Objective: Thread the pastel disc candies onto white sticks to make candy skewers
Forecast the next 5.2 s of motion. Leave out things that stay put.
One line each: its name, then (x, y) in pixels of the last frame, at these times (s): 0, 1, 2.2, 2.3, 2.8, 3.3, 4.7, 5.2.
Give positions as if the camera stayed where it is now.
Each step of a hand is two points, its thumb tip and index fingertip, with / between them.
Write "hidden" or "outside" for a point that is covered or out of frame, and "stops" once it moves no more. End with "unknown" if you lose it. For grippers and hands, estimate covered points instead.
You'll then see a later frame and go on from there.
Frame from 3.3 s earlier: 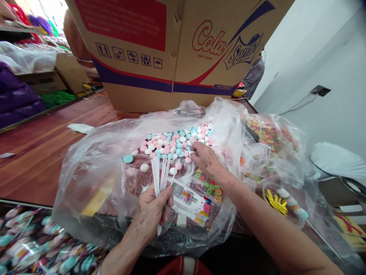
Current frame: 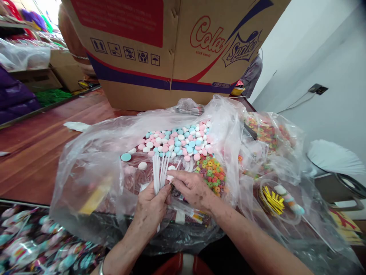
bundle of white sticks: (160, 177) (160, 176) (169, 177) (169, 176) (167, 177) (159, 177) (164, 177) (164, 176)
pink and white candy skewer: (172, 176) (173, 174) (181, 179) (181, 179) (179, 178) (174, 174) (177, 175) (177, 173)
left hand: (172, 185)/(167, 194) (171, 184)/(167, 196) (177, 189)/(175, 195) (177, 189)/(175, 195) (176, 188)/(174, 194) (172, 185)/(167, 195) (174, 186)/(170, 195) (173, 186)/(171, 194)
right hand: (173, 181)/(162, 175) (201, 168)/(197, 172) (190, 166)/(190, 161) (190, 167)/(189, 162) (187, 173)/(181, 171) (199, 157)/(194, 155) (185, 158)/(187, 155) (182, 159)/(178, 155)

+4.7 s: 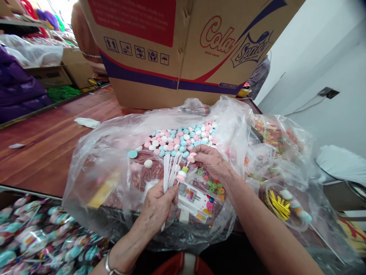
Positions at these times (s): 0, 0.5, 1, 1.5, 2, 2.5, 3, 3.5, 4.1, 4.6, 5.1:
bundle of white sticks: (169, 175) (169, 174) (167, 174) (164, 173) (160, 172) (160, 171) (166, 173) (169, 175) (162, 174) (153, 173) (153, 173)
pink and white candy skewer: (182, 174) (182, 172) (180, 170) (177, 174) (175, 170) (175, 169) (181, 173) (184, 175) (178, 174) (170, 169) (170, 169)
right hand: (191, 157)/(192, 155) (187, 158)/(184, 154) (187, 164)/(178, 157) (184, 171)/(174, 162) (201, 172)/(200, 175) (203, 164)/(199, 163) (196, 160)/(195, 159) (193, 161)/(191, 157) (191, 165)/(181, 161) (193, 157)/(190, 156) (176, 167)/(175, 166)

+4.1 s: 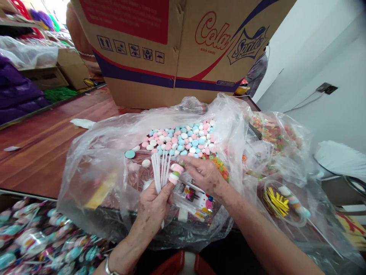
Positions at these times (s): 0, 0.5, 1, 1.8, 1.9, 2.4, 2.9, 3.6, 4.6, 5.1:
bundle of white sticks: (160, 173) (150, 172) (150, 173) (158, 173) (159, 174) (163, 174) (161, 173) (160, 173) (166, 173) (171, 171)
pink and white candy skewer: (176, 173) (168, 168) (168, 168) (173, 170) (175, 171) (180, 169) (178, 169) (175, 172) (185, 162) (272, 149)
left hand: (173, 182)/(169, 192) (166, 180)/(164, 192) (166, 179)/(164, 189) (169, 181)/(167, 195) (172, 181)/(168, 196) (176, 182)/(171, 193) (176, 181)/(170, 192) (174, 180)/(168, 192) (188, 185)/(178, 180) (189, 178)/(182, 176)
right hand: (189, 164)/(178, 160) (191, 156)/(188, 155) (174, 166)/(173, 165) (183, 156)/(184, 154) (186, 152)/(190, 150) (186, 154)/(187, 150) (186, 157)/(178, 153) (181, 166)/(173, 160) (188, 157)/(183, 148) (265, 155)/(262, 140)

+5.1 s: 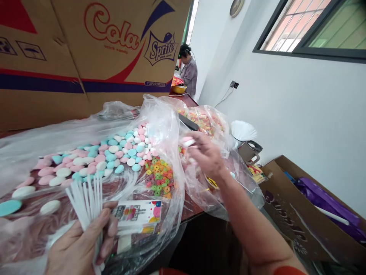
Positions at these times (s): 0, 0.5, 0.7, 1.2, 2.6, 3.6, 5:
bundle of white sticks: (89, 209) (85, 212) (84, 214) (86, 215) (82, 217) (76, 220) (90, 213)
pink and white candy skewer: (188, 144) (224, 171) stops
pink, blue and white candy skewer: hidden hidden hidden hidden (104, 203) (100, 201) (113, 197)
left hand: (115, 206)/(116, 204) (110, 209)/(112, 209) (107, 211)/(110, 218) (105, 212)/(110, 220) (102, 215)/(105, 224) (100, 216)/(101, 224) (109, 215)/(110, 223)
right hand: (187, 150)/(183, 137) (223, 157)/(219, 154) (185, 153)/(180, 154) (131, 170)/(124, 173) (132, 163)/(127, 161) (114, 192)/(107, 195) (116, 174)/(124, 170)

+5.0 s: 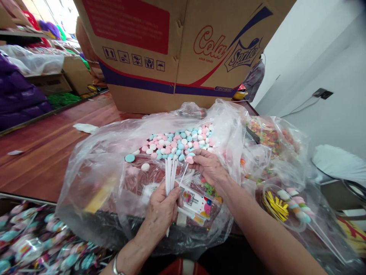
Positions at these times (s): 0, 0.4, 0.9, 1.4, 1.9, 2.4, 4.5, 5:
right hand: (190, 158)/(193, 156) (187, 160)/(189, 157) (185, 166)/(180, 162) (187, 173)/(180, 165) (204, 168)/(203, 171) (199, 161)/(199, 166) (190, 175)/(184, 175) (194, 160)/(195, 162)

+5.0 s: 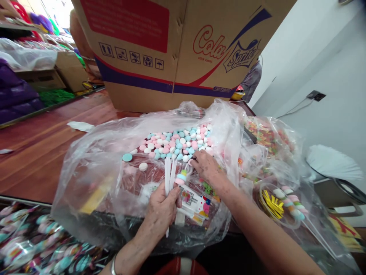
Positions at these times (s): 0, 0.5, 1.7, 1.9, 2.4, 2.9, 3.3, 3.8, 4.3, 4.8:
right hand: (193, 160)/(193, 162) (188, 156)/(182, 155) (187, 161)/(183, 158) (188, 163)/(181, 162) (189, 160)/(191, 157) (187, 160)/(189, 157) (185, 163)/(185, 161) (180, 173)/(172, 173) (203, 162)/(200, 163) (204, 162)/(199, 161)

